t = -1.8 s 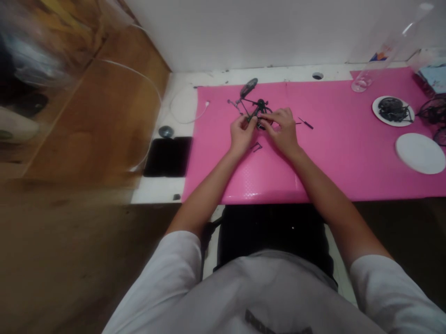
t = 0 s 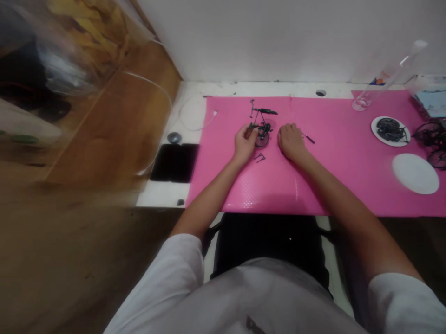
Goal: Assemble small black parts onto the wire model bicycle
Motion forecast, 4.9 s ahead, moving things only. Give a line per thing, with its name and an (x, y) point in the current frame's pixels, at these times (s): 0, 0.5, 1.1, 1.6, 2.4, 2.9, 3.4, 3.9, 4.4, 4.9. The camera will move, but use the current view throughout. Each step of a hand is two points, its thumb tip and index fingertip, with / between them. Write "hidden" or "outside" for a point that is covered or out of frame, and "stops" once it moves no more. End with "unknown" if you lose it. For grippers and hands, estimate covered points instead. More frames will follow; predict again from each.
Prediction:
black wire model bicycle: (261, 125) (263, 130) (269, 132) (273, 136) stops
left hand: (260, 127)/(258, 125) (256, 131)/(257, 130) (266, 135)/(266, 134) (272, 142)/(272, 140) (274, 142)/(274, 139) stops
right hand: (280, 134)/(278, 133) (283, 126)/(281, 131) (273, 140)/(269, 141) (273, 137)/(272, 138) (273, 138)/(270, 137) (274, 138)/(272, 138) (276, 138)/(275, 140) stops

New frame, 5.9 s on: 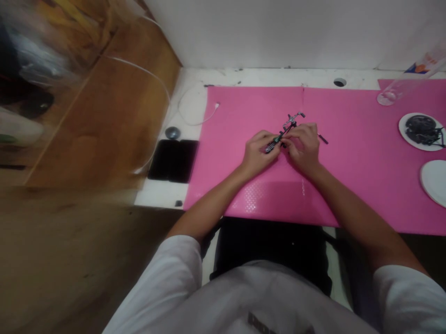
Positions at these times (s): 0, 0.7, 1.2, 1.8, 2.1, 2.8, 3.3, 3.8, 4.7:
black wire model bicycle: (282, 134) (281, 135) (276, 128) stops
small black-handled screwdriver: (323, 138) (323, 138) (323, 138) (321, 137) (308, 120) (291, 139) stops
left hand: (280, 142)/(283, 139) (277, 143)/(282, 140) (273, 133)/(273, 132) (271, 130)/(272, 129) (274, 132)/(273, 131) (276, 135)/(276, 135) stops
right hand: (282, 138)/(282, 138) (281, 137)/(282, 139) (318, 126)/(323, 127) (316, 123)/(320, 128) (304, 123)/(301, 122) (287, 138)/(282, 138) (287, 139)/(283, 138) (287, 139)/(283, 139) (283, 140)/(282, 138)

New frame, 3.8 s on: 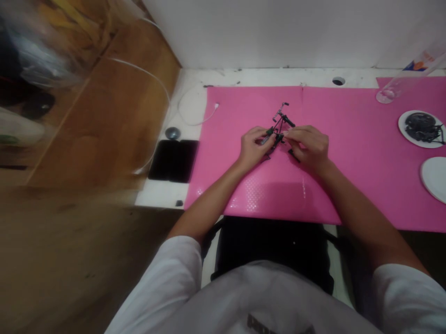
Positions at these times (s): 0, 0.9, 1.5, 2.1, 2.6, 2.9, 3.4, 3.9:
right hand: (286, 138)/(283, 137) (283, 139)/(281, 136) (284, 137)/(287, 140) (284, 136)/(287, 143) (285, 137)/(289, 144) (284, 141)/(285, 136) (287, 135)/(289, 143) (282, 138)/(283, 137)

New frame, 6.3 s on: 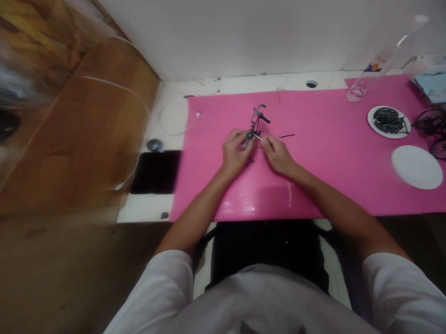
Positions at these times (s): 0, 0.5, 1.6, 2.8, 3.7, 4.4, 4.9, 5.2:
black wire model bicycle: (254, 128) (254, 129) (247, 121) (240, 120) stops
small black-handled screwdriver: (260, 138) (260, 138) (279, 128) (275, 133) (274, 134) (279, 135) stops
small black U-shaped bracket: hidden hidden (249, 160) (249, 160) (249, 160) (249, 160) (252, 162) (256, 155)
left hand: (257, 137)/(256, 133) (256, 138)/(255, 135) (242, 126)/(240, 125) (241, 124)/(237, 125) (238, 124)/(233, 125) (238, 123)/(231, 126) (239, 123)/(233, 126) (238, 123)/(236, 122)

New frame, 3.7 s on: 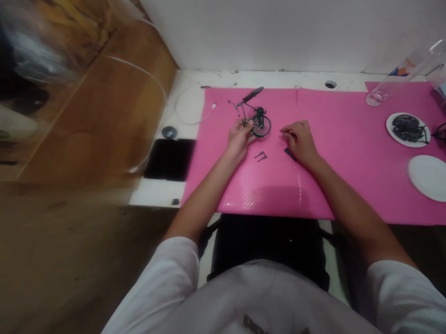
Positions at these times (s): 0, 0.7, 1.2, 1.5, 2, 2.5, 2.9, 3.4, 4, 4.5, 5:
black wire model bicycle: (254, 113) (252, 112) (253, 113) (254, 114) (260, 116) (260, 114) (263, 115) (267, 120) (264, 120) (258, 128) (256, 129)
small black U-shaped bracket: (261, 156) (261, 156) (264, 159) (269, 152) (275, 143) (274, 145) (275, 153) (275, 153) (275, 153) hidden hidden
left hand: (254, 119)/(248, 120) (255, 118)/(247, 120) (255, 118)/(248, 121) (254, 118)/(251, 117) (258, 120)/(255, 121) (261, 124)/(255, 117) (264, 126)/(259, 119) (271, 132)/(264, 120) (269, 140)/(270, 121) (275, 141)/(270, 115) (274, 137)/(267, 127)
right hand: (286, 134)/(279, 135) (263, 155)/(259, 150) (262, 160)/(263, 156) (264, 152)/(264, 153) (270, 142)/(270, 139) (275, 139)/(273, 146) (275, 139)/(274, 143) (272, 141)/(274, 140) (274, 138)/(273, 139) (274, 136)/(274, 134) (273, 138)/(274, 134)

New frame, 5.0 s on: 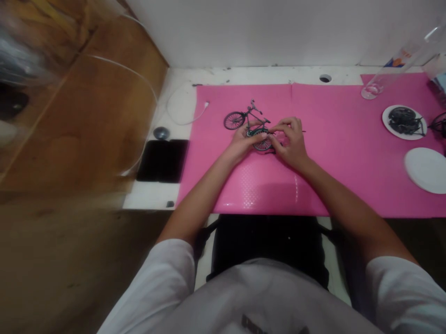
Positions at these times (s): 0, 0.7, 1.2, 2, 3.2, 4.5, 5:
left hand: (268, 134)/(261, 124) (267, 137)/(262, 125) (268, 137)/(265, 127) (269, 137)/(267, 127) (269, 137)/(266, 130) stops
right hand: (268, 135)/(268, 131) (269, 135)/(270, 131) (272, 133)/(272, 131) (266, 138)/(267, 136) (269, 136)/(271, 131) (269, 138)/(270, 132) (275, 137)/(279, 131)

